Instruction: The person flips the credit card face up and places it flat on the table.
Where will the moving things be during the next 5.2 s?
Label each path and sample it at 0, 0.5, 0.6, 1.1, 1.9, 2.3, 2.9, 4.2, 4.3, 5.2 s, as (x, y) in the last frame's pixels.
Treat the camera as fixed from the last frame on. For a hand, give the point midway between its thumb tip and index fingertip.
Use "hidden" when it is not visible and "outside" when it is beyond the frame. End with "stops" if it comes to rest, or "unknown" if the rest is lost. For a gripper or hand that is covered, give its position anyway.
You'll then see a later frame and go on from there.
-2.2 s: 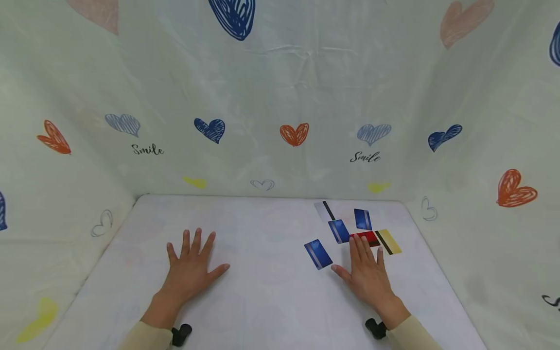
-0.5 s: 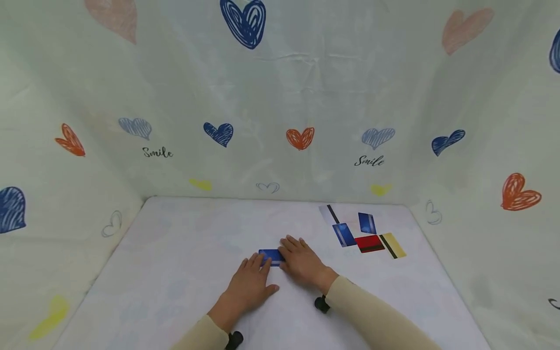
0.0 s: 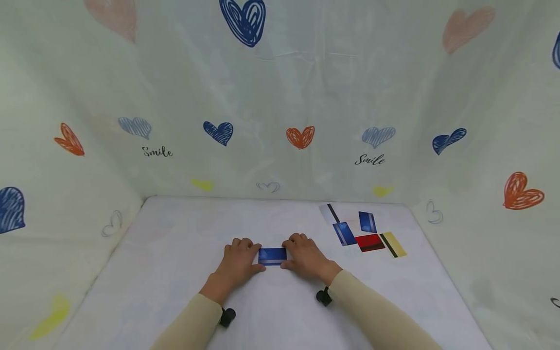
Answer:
left hand: (259, 261) (260, 260) (260, 259) (259, 259) (257, 255) (259, 252) (262, 251) (268, 252) (268, 252) (266, 256)

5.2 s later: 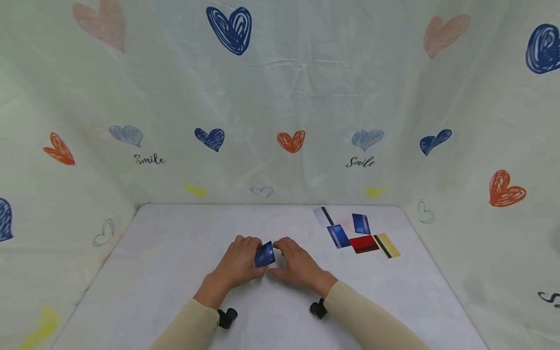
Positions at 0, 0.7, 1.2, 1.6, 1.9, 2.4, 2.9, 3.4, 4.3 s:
blue credit card: (264, 255) (267, 257) (266, 256) (266, 257) (265, 257) (265, 257) (266, 259) (265, 258) (233, 247)
left hand: (260, 260) (257, 262) (252, 260) (250, 261) (250, 261) (250, 261) (257, 273) (265, 284) (233, 275)
right hand: (267, 261) (270, 260) (272, 259) (273, 259) (274, 260) (273, 259) (276, 268) (270, 278) (239, 266)

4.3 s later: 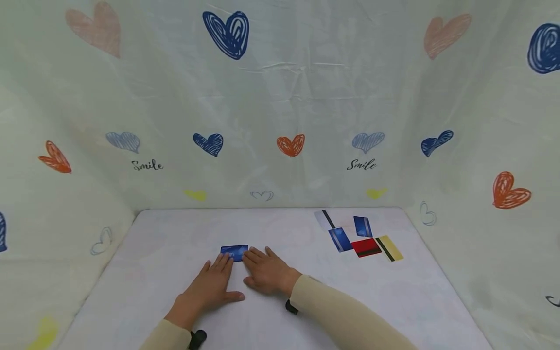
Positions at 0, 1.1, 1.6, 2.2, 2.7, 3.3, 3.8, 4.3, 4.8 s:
blue credit card: (340, 240) (340, 240) (341, 239) (339, 242) (328, 248) (303, 260) (289, 270) (284, 273) (280, 275)
right hand: (240, 272) (267, 266) (324, 257) (331, 262) (325, 269) (306, 280) (295, 287) (290, 291) (288, 290)

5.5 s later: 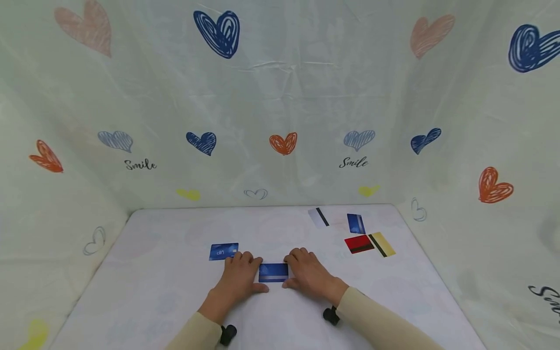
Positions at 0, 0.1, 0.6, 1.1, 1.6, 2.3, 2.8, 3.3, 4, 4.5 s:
left hand: (262, 278) (262, 278) (262, 279) (261, 278) (261, 272) (269, 269) (269, 270) (266, 270) (259, 274) (257, 274)
right hand: (281, 277) (281, 277) (280, 277) (280, 276) (280, 275) (274, 274) stops

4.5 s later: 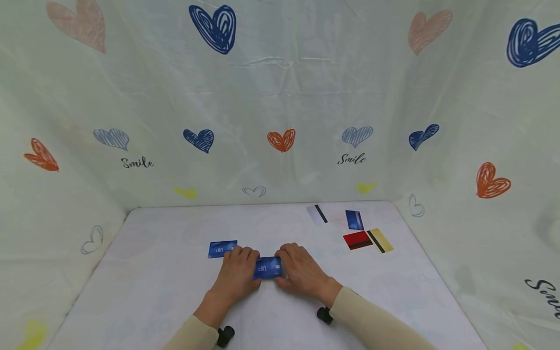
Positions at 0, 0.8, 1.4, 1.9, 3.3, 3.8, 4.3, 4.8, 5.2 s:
blue credit card: (267, 267) (263, 271) (262, 270) (261, 270) (260, 271) (260, 270) (239, 269) (223, 271) (220, 271)
left hand: (256, 272) (251, 274) (249, 274) (249, 275) (248, 275) (258, 292) (239, 295) (221, 301) (217, 301)
right hand: (273, 270) (269, 272) (269, 272) (269, 273) (269, 273) (267, 287) (245, 291) (230, 293) (227, 293)

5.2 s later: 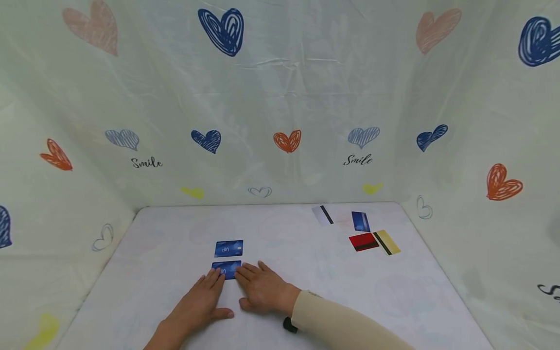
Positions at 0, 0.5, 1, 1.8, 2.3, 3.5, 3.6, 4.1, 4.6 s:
silver card with black stripe: (323, 215) (323, 215) (323, 215) (318, 218) (298, 234) (281, 270) stops
left hand: (223, 299) (225, 300) (226, 300) (226, 300) (247, 292) (276, 291) (273, 283) (272, 273) (272, 275)
right hand: (232, 292) (238, 289) (301, 249) (317, 239) (300, 258) (291, 279) (291, 275) stops

